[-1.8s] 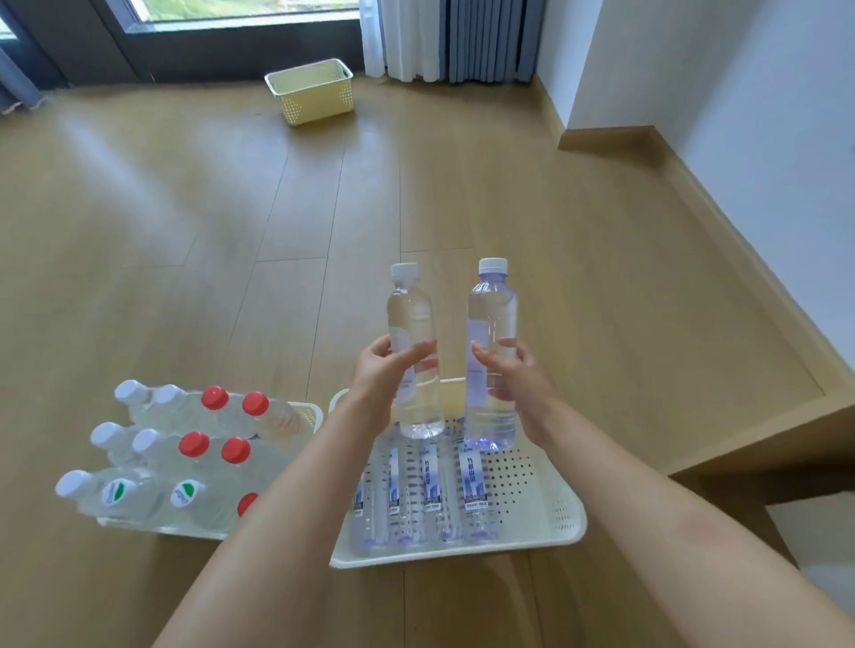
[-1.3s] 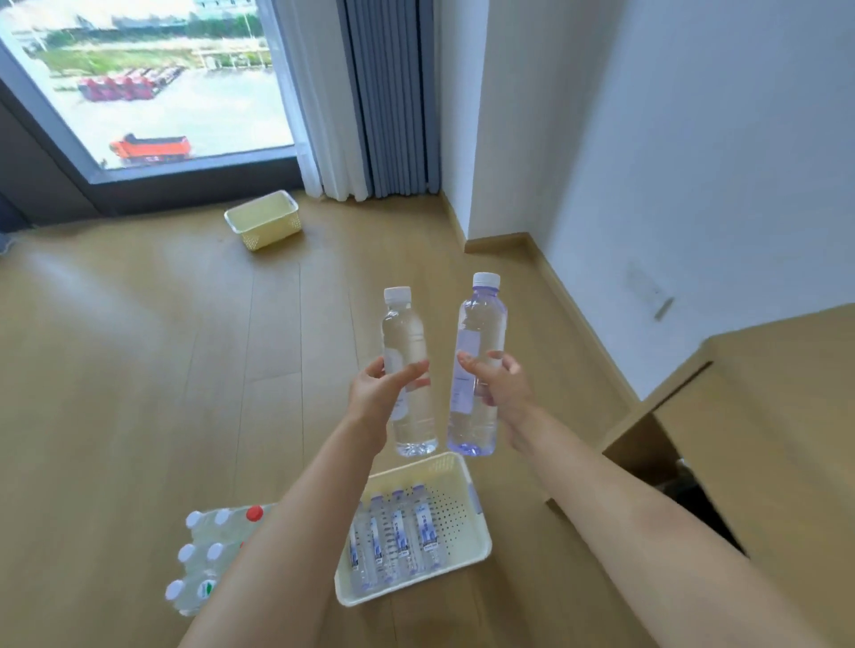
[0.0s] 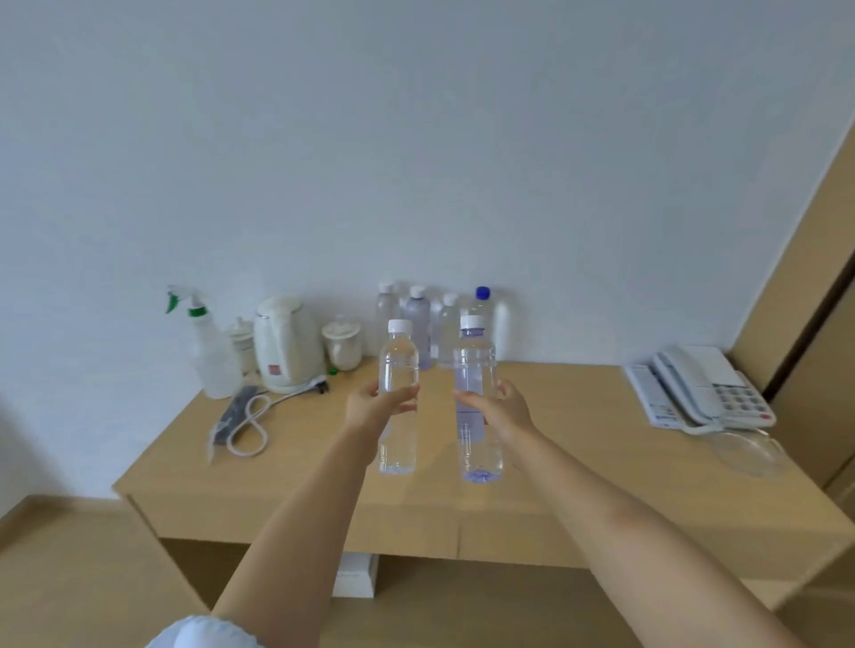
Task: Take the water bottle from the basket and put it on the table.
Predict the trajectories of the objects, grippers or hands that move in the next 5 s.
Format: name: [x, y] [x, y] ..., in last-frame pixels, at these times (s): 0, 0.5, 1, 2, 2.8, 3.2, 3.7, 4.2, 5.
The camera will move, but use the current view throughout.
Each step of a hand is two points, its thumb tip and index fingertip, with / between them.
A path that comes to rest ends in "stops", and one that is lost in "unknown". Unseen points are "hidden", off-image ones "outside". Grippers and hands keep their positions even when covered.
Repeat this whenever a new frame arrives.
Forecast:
small clear bottle with white cap: [398, 398] [563, 363] [534, 339] [516, 326] [520, 329] [520, 329] hidden hidden hidden
purple-tinted bottle with pale label: [477, 398] [615, 364] [582, 343] [542, 334] [542, 328] [542, 328] hidden hidden hidden
left hand: [419, 392]/[412, 387] [585, 355]/[568, 357] [550, 341]/[530, 336] [526, 337]/[514, 333] [514, 346]/[496, 338] [460, 445]/[420, 438] outside outside outside
right hand: [455, 387]/[482, 379] [602, 357]/[613, 346] [574, 344]/[582, 337] [532, 339]/[545, 330] [549, 345]/[547, 325] [492, 442]/[473, 406] outside outside outside

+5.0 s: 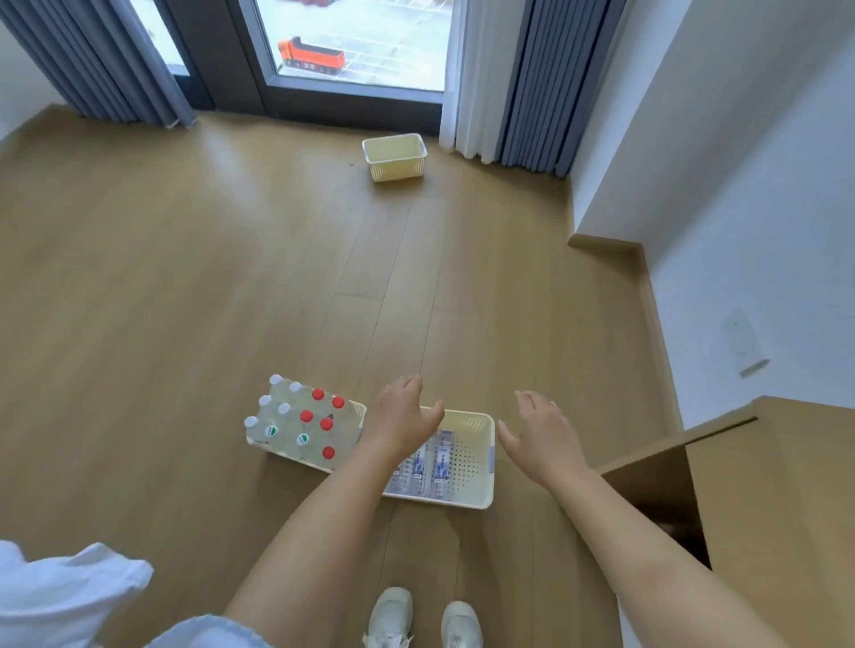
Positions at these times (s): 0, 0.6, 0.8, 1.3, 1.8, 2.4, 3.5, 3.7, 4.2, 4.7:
purple-tinted bottle with blue label: [421, 465] [421, 465] [421, 465] [421, 465] [427, 459] [444, 466] [418, 458] [419, 453] [448, 414] [532, 343]
purple-tinted bottle with blue label: [442, 461] [442, 461] [442, 461] [443, 466] [461, 465] [462, 467] [455, 462] [460, 455] [496, 424] [638, 352]
left hand: [441, 397]/[419, 369] [418, 474]/[407, 460] [424, 468]/[413, 454] [415, 460]/[403, 450] [438, 462]/[425, 465] [450, 465]/[436, 460] [424, 461]/[427, 452] [425, 456]/[427, 451] [454, 417]/[458, 413] [561, 350]/[561, 354]
right hand: [501, 416]/[517, 385] [458, 474]/[469, 462] [449, 468]/[462, 455] [432, 466]/[450, 458] [452, 466]/[460, 461] [452, 466]/[463, 455] [446, 459]/[450, 451] [450, 452]/[457, 445] [481, 417]/[495, 411] [611, 336]/[616, 330]

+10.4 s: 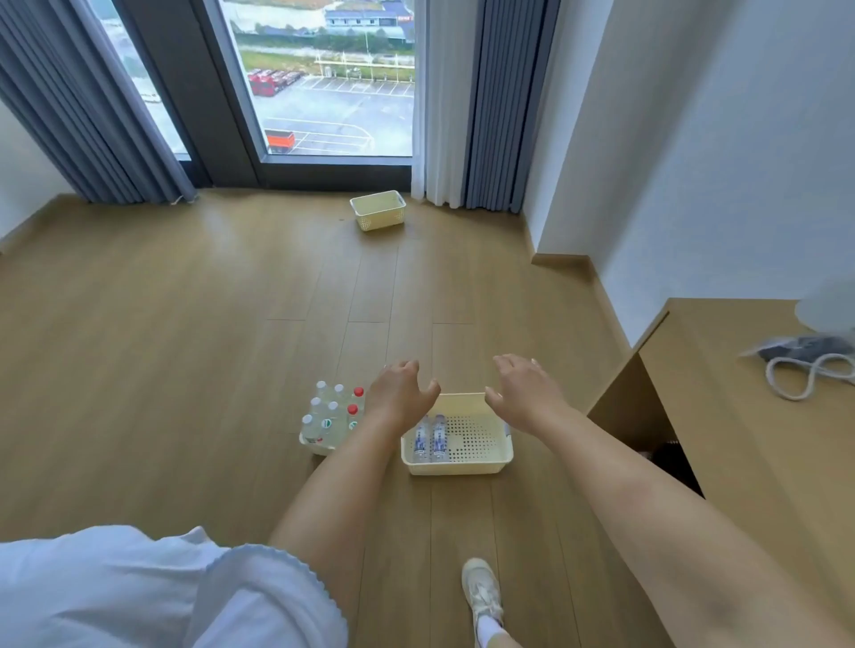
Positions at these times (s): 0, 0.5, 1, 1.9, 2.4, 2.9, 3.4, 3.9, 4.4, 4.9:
purple-tinted bottle with blue label: [421, 440] [421, 440] [421, 440] [423, 441] [425, 442] [432, 419] [432, 419] [461, 367] [530, 247] [670, 306]
purple-tinted bottle with blue label: [440, 438] [440, 438] [440, 438] [438, 441] [441, 441] [457, 416] [458, 420] [494, 367] [583, 253] [733, 340]
left hand: [435, 376]/[414, 367] [451, 318]/[431, 311] [430, 397]/[421, 401] [427, 438]/[420, 440] [432, 441]/[425, 442] [437, 419]/[434, 419] [437, 419]/[430, 416] [468, 371]/[454, 366] [537, 259]/[529, 253] [680, 323]/[674, 313]
right hand: [487, 385]/[496, 354] [499, 324]/[503, 308] [460, 395]/[467, 386] [432, 436]/[434, 439] [435, 436]/[439, 437] [453, 412]/[454, 412] [455, 416]/[455, 413] [490, 364]/[492, 363] [577, 248]/[582, 255] [720, 332]/[732, 332]

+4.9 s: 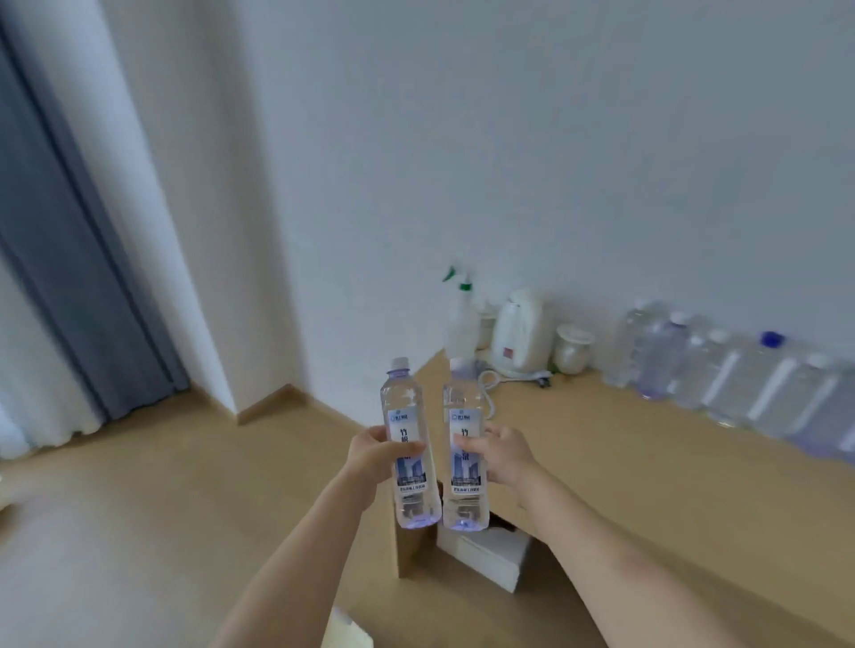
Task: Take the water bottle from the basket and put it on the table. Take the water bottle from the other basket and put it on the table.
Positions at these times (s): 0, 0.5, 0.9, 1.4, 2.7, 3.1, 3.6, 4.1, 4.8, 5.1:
purple-tinted bottle with blue label: [409, 444] [672, 456] [725, 434] [643, 374] [638, 360] [640, 356] [645, 360] [645, 360] hidden hidden
purple-tinted bottle with blue label: [465, 445] [769, 493] [800, 466] [701, 401] [668, 385] [669, 376] [665, 366] [665, 366] hidden hidden
left hand: [424, 449]/[413, 441] [688, 471]/[674, 454] [744, 449]/[719, 432] [659, 389]/[633, 370] [647, 382]/[629, 361] [653, 376]/[627, 355] [630, 370]/[603, 352] [542, 486]/[506, 473] outside outside
right hand: [451, 439]/[456, 433] [760, 481]/[767, 478] [798, 456]/[808, 456] [697, 392]/[720, 391] [651, 381]/[681, 375] [652, 366]/[685, 359] [673, 390]/[673, 384] [586, 464]/[573, 440] outside outside

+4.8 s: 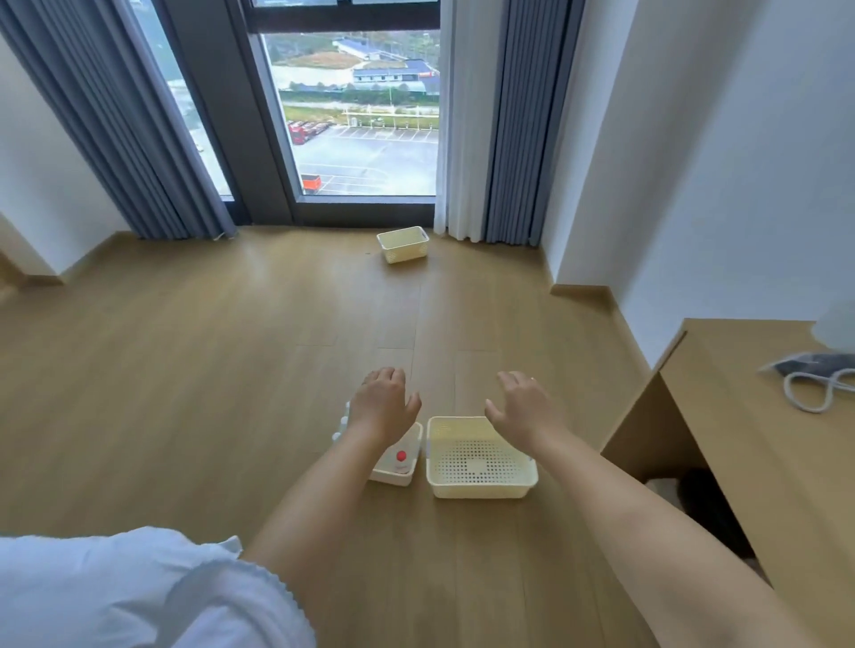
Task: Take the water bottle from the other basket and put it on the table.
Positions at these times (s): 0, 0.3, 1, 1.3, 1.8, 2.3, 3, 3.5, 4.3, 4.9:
bottle with red cap and red label: [401, 462] [401, 462] [401, 462] [401, 462] [401, 462] [401, 462] [401, 464] [403, 457] [407, 434] [407, 449]
left hand: [414, 387]/[399, 380] [360, 391]/[349, 384] [358, 377]/[346, 371] [361, 390]/[351, 384] [374, 457]/[366, 450] [383, 462]/[373, 452] [391, 464]/[380, 450] [391, 459]/[379, 445] [376, 428]/[378, 425] [383, 428]/[383, 431]
right hand: [488, 397]/[500, 374] [429, 395]/[441, 373] [406, 357]/[415, 346] [405, 372]/[412, 363] [405, 448]/[409, 436] [395, 465]/[402, 451] [393, 468]/[400, 454] [394, 459]/[400, 451] [400, 414]/[399, 417] [401, 427]/[403, 431]

